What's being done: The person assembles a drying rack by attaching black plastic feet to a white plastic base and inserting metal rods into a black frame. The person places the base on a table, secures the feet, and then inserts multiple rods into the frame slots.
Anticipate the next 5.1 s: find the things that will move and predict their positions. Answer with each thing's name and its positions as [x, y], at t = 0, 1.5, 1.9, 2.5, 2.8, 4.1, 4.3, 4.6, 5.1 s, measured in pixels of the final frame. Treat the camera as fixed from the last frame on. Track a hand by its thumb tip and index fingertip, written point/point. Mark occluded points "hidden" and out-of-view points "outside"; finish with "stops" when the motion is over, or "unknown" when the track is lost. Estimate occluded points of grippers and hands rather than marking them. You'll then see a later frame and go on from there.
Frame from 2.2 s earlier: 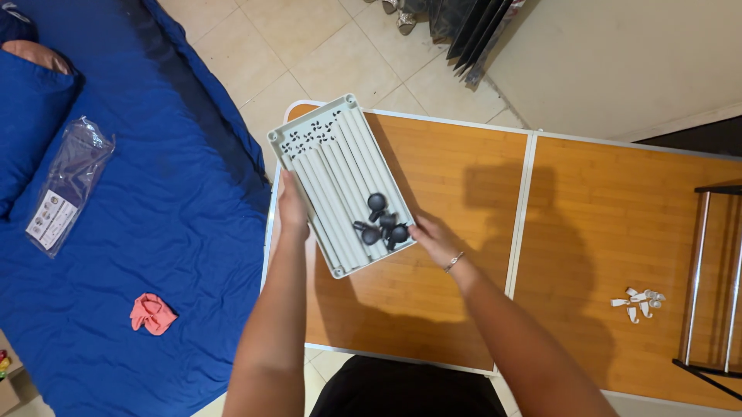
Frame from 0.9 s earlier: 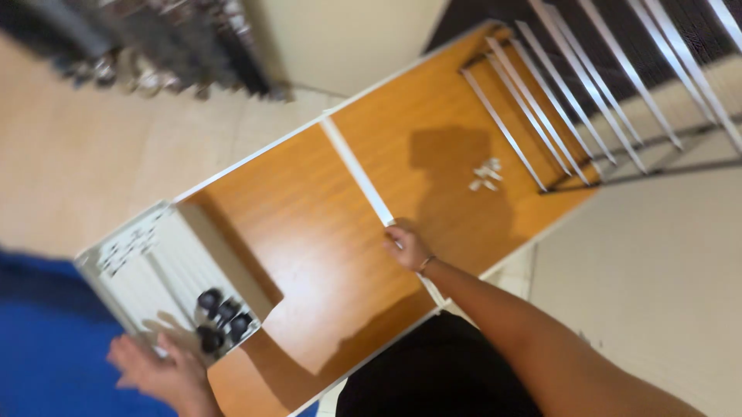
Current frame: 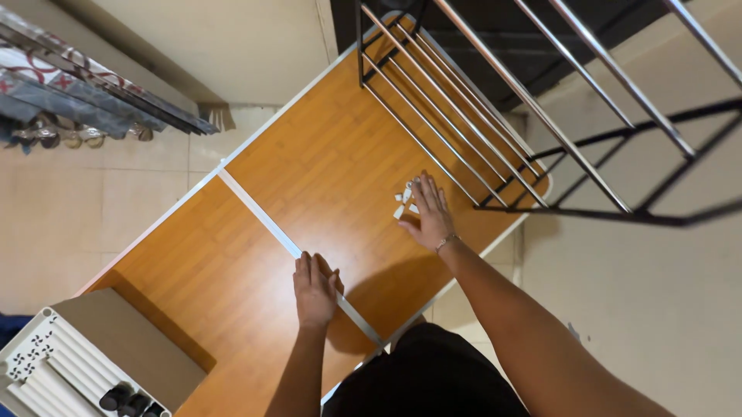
bunch of small white plastic hooks: [408, 198] [379, 203] [316, 234] [274, 257] [222, 279] hidden hidden [204, 306] [204, 306]
left hand: [333, 275]/[314, 255] [292, 322]/[267, 309] [271, 334]/[244, 327] [270, 346]/[248, 332] [270, 349]/[250, 334] [273, 353]/[250, 337] [271, 353]/[249, 338] [270, 353]/[246, 338] [266, 345]/[246, 333]
right hand: [401, 223]/[415, 180] [368, 216]/[365, 193] [305, 256]/[294, 238] [265, 268]/[257, 261] [214, 288]/[201, 276] [177, 310]/[169, 286] [173, 312]/[166, 287] [181, 311]/[167, 285] [344, 248]/[338, 218]

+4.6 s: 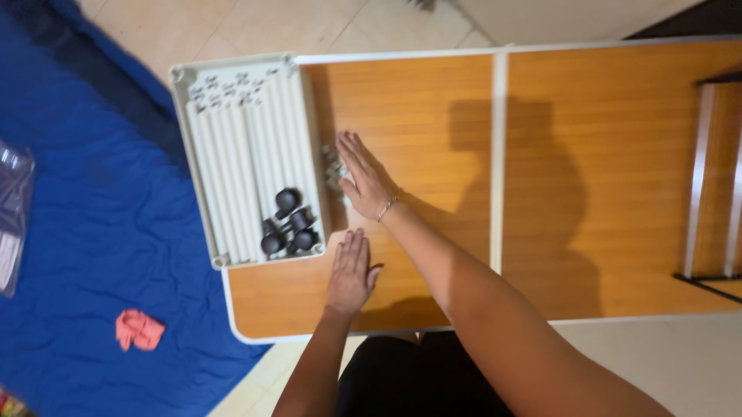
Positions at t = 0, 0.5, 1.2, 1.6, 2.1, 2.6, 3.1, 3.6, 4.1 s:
black-framed rack with metal rods: [713, 185] [713, 185] [713, 185] [741, 184] [698, 174] [598, 160] [567, 171] [583, 175] [619, 220]
silver metal rod: hidden outside outside outside outside outside [674, 302] [668, 290] [705, 333]
silver metal rod: hidden outside outside outside outside outside [712, 223] [741, 218] outside
left hand: [378, 267]/[364, 239] [378, 258]/[366, 234] outside outside outside [548, 328]/[554, 295] [484, 366]/[483, 340] [495, 354]/[490, 318] outside
right hand: [339, 177]/[339, 140] [554, 230]/[575, 197] outside outside outside outside outside outside outside

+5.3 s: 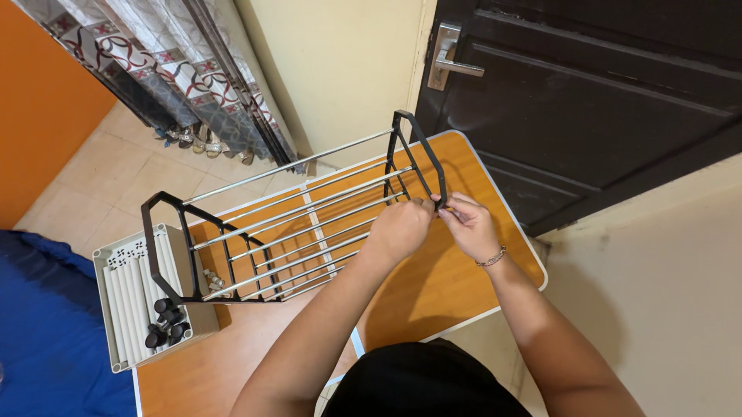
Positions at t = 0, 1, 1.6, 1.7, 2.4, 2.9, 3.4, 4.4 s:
silver metal rod: [319, 251] [317, 253] [319, 251] [319, 251] [326, 257] [326, 254] [323, 252] [349, 250]
left hand: [427, 213]/[423, 212] [423, 219]/[424, 214] [426, 218]/[426, 211] [423, 220]/[426, 213] [423, 230]/[423, 228] [413, 229]/[415, 224] [381, 235]/[381, 231] [225, 291]/[212, 280]
right hand: [440, 213]/[433, 198] [442, 210]/[437, 200] [444, 208]/[438, 199] [444, 208]/[438, 199] [445, 207]/[438, 198] [447, 206]/[439, 195] [448, 205]/[441, 191] [302, 286]/[284, 262]

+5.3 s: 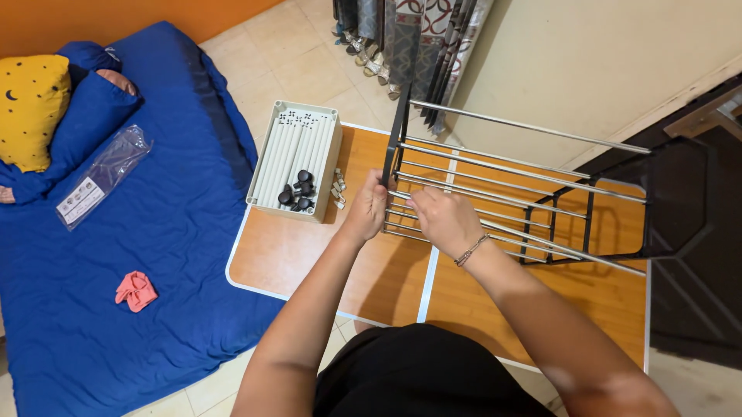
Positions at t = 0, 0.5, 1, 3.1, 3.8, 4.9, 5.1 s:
silver metal rod: [512, 232] [491, 232] [496, 238] [539, 238] [535, 251] stops
left hand: [383, 186]/[392, 185] [370, 191]/[375, 181] [374, 207]/[361, 181] unknown
right hand: [407, 203]/[416, 204] [423, 212]/[415, 200] [488, 250]/[479, 219] [534, 230]/[536, 226] [527, 250]/[535, 246] [595, 264]/[594, 255] [643, 205]/[631, 193]

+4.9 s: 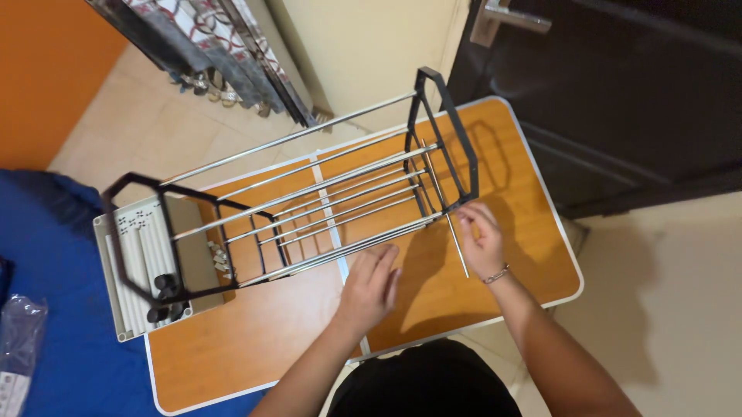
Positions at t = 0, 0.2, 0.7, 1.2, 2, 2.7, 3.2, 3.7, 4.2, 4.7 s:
silver metal rod: [307, 191] [307, 191] [292, 181] [289, 186] [289, 193] [289, 189] [295, 203] [278, 215] [291, 205] [290, 204]
left hand: [398, 267]/[396, 242] [378, 214]/[373, 185] [399, 150]/[403, 142] [408, 149]/[409, 148] [408, 158]/[407, 157] [396, 162]/[397, 152] [295, 208]/[296, 199] [148, 264]/[109, 242] [205, 214]/[200, 195] [205, 212]/[217, 204]
right hand: [462, 216]/[458, 207] [458, 151]/[447, 142] [425, 120]/[421, 122] [425, 126]/[422, 135] [426, 133]/[424, 141] [436, 136]/[430, 138] [515, 133]/[511, 135] [264, 229]/[247, 207] [213, 225]/[212, 220] [211, 227]/[212, 225]

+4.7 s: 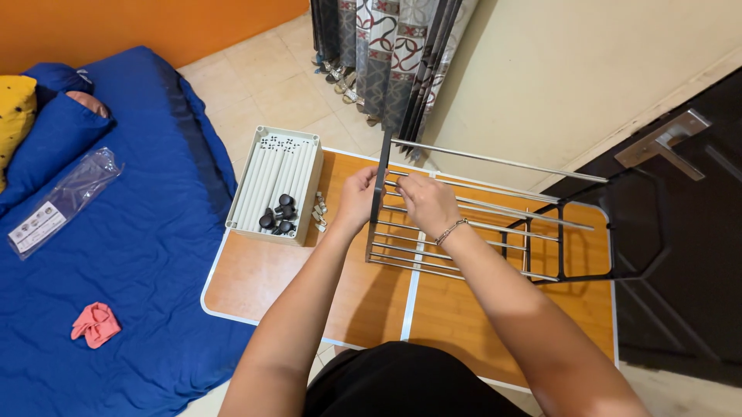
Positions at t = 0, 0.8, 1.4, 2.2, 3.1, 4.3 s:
silver metal rod: [489, 206] [489, 208] [484, 209] [464, 215] [482, 288] [618, 332]
left hand: [383, 174]/[389, 173] [371, 173]/[378, 173] [353, 240]/[351, 232] [365, 230]/[367, 223] [368, 253]/[373, 245] [591, 273]/[565, 240]
right hand: [398, 189]/[400, 187] [403, 194]/[403, 193] [413, 219]/[400, 206] [418, 229]/[403, 213] [602, 335]/[607, 325] outside

